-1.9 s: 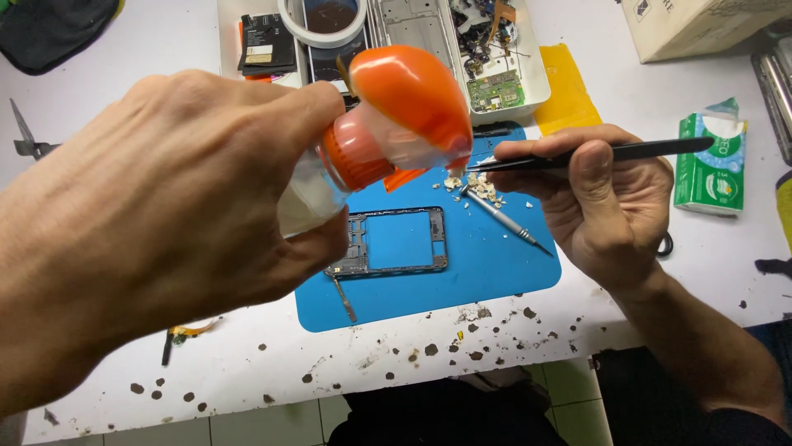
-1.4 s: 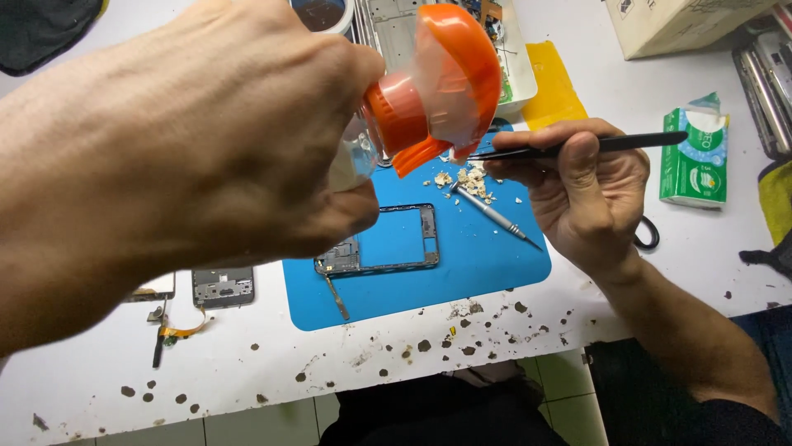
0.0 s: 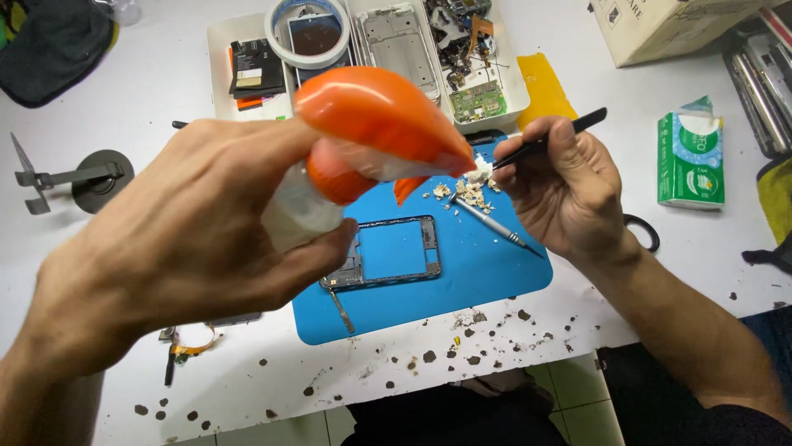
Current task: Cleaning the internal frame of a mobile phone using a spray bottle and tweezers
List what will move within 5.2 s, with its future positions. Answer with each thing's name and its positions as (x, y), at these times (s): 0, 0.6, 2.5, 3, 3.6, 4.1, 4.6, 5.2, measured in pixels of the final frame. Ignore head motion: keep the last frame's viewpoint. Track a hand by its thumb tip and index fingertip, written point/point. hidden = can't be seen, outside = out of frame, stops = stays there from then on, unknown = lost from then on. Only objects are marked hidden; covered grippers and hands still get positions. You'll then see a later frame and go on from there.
spray bottle with orange trigger head: (340, 167) (354, 195) hidden hidden (129, 231) hidden hidden hidden
black tweezers: (544, 140) (533, 146) (472, 272) (490, 277) (498, 265) (491, 264) (511, 248) (496, 265)
small white tissue wad: (479, 170) (473, 174) (417, 256) (421, 257) (426, 258) (424, 261) (435, 248) (424, 260)
left hand: (337, 234)/(341, 195) (363, 247)/(355, 213) unknown
right hand: (567, 126)/(525, 138) (545, 133)/(509, 144) (454, 284)/(431, 271) (476, 289)/(453, 285) (480, 282)/(460, 266) (481, 280)/(463, 260) (493, 271)/(476, 249) (478, 278)/(461, 259)

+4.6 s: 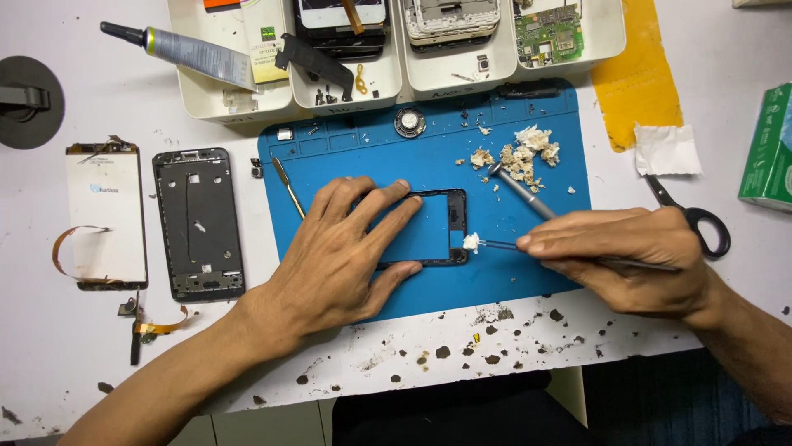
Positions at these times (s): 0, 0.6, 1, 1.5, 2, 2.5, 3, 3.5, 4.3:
black tweezers: (575, 256) (550, 274) (550, 274) (564, 261) (547, 248) stops
small white tissue wad: (471, 242) (455, 254) (456, 254) (463, 251) (455, 257) stops
right hand: (542, 278)/(530, 254) (521, 283)/(506, 262) (518, 287)/(503, 266) (534, 278)/(520, 255) (516, 269)/(498, 246) stops

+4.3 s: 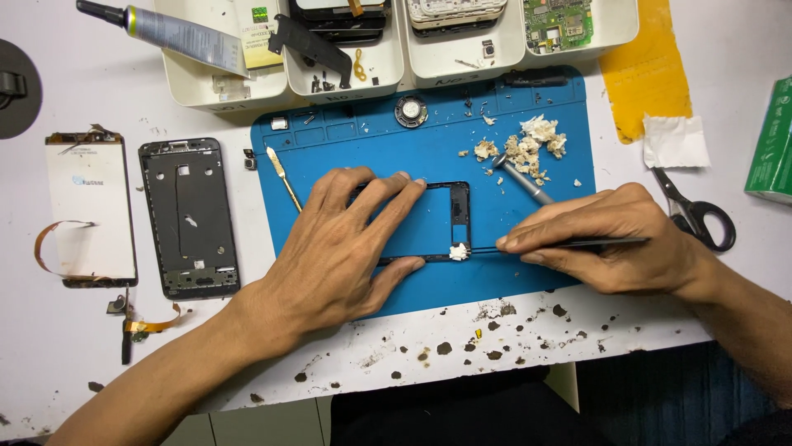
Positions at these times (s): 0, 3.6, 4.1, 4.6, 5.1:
black tweezers: (557, 244) (629, 173) (611, 181) (584, 184) (559, 240)
small white tissue wad: (459, 251) (506, 193) (488, 203) (484, 246) (470, 248)
right hand: (527, 264)/(510, 240) (609, 189)/(616, 168) (580, 208)/(593, 179) (549, 217)/(552, 197) (515, 258)/(516, 243)

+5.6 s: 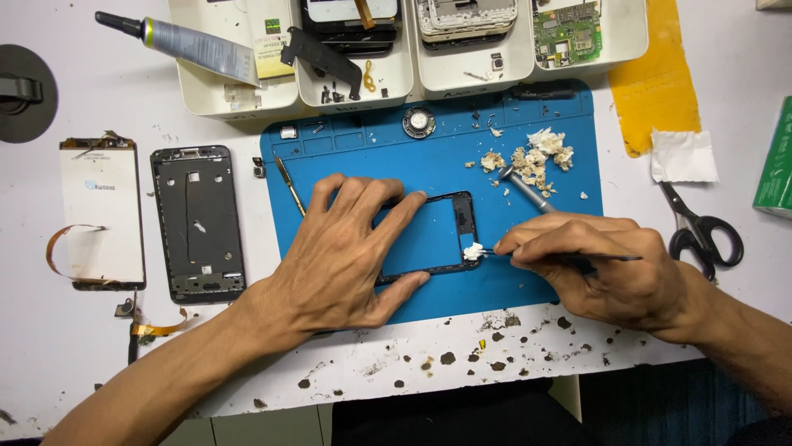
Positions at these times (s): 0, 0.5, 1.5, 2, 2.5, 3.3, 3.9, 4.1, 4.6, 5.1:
black tweezers: (563, 255) (565, 263) (561, 285) (586, 243) (554, 288) (558, 287) (556, 302) (558, 302) (561, 289) (564, 273)
right hand: (517, 269)/(517, 258) (522, 273)/(520, 262) (526, 284)/(510, 276) (539, 262)/(542, 242) (522, 283)/(512, 274) (512, 289)/(495, 263) (526, 295)/(499, 271) (528, 295)/(500, 273) (534, 291)/(504, 266) (520, 281)/(499, 260)

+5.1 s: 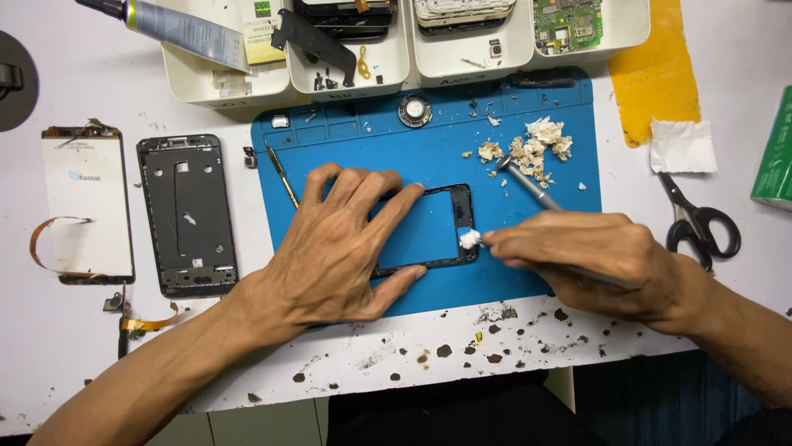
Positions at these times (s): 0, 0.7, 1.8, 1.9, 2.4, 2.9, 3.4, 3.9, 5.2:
black tweezers: (563, 265) (568, 234) (562, 222) (554, 222) (581, 188) (569, 220) (558, 211) (558, 239) (566, 240)
small white tissue wad: (470, 239) (472, 255) (474, 257) (471, 257) (476, 249) (481, 249) (476, 251) (477, 249) (471, 224)
right hand: (518, 273)/(497, 251) (514, 267)/(498, 249) (512, 252)/(493, 240) (509, 249)/(490, 238) (533, 224)/(512, 219) (519, 244)/(502, 231) (507, 244)/(491, 238) (510, 252)/(496, 239) (517, 250)/(498, 234)

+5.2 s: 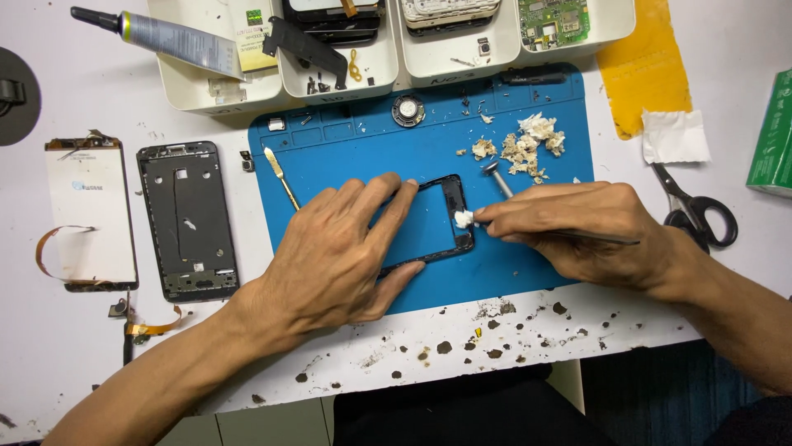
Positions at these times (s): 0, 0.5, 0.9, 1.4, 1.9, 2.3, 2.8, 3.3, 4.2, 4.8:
black tweezers: (557, 232) (554, 239) (553, 237) (555, 180) (562, 194) (559, 186) (553, 210) (555, 188) (554, 205) (554, 227)
small white tissue wad: (464, 219) (468, 240) (468, 240) (458, 198) (464, 220) (458, 207) (460, 230) (454, 193) (457, 215) (457, 237)
right hand: (510, 243)/(490, 228) (509, 253)/(491, 235) (507, 254)/(491, 238) (508, 210)/(495, 193) (514, 212)/(501, 188) (509, 207)/(495, 183) (507, 225)/(495, 202) (507, 207)/(496, 183) (509, 216)/(497, 197) (505, 237)/(492, 218)

